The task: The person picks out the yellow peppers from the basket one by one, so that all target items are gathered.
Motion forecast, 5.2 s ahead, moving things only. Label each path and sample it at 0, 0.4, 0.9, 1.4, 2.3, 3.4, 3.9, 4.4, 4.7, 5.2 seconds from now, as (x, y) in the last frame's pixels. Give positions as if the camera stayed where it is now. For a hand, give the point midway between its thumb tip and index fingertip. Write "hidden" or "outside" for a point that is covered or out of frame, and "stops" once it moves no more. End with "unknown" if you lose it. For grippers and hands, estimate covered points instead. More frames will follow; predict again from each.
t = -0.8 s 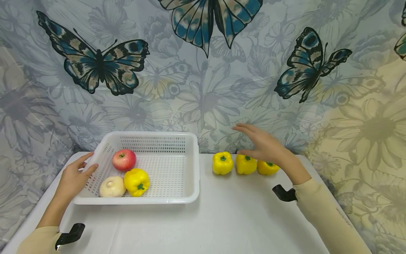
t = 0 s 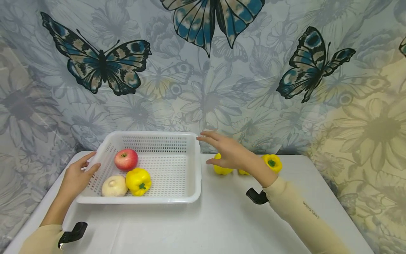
yellow bell pepper: (138, 181) (138, 181) (138, 181) (138, 181) (137, 182) (137, 179) (146, 174) (154, 170) (159, 167) (173, 163)
right hand: (207, 151) (187, 158) (164, 169) (149, 178) (141, 184) (137, 181) (147, 174) (153, 168) (159, 165) (174, 161)

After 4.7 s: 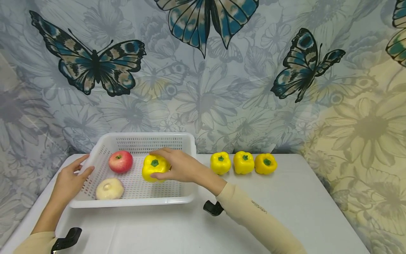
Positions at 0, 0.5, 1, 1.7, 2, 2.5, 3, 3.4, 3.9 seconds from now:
yellow bell pepper: (155, 168) (169, 164) (184, 158) (206, 155) (217, 153) (233, 153) (250, 154) (261, 152) (277, 149)
right hand: (155, 166) (170, 162) (187, 156) (210, 155) (222, 152) (240, 152) (257, 153) (269, 151) (287, 147)

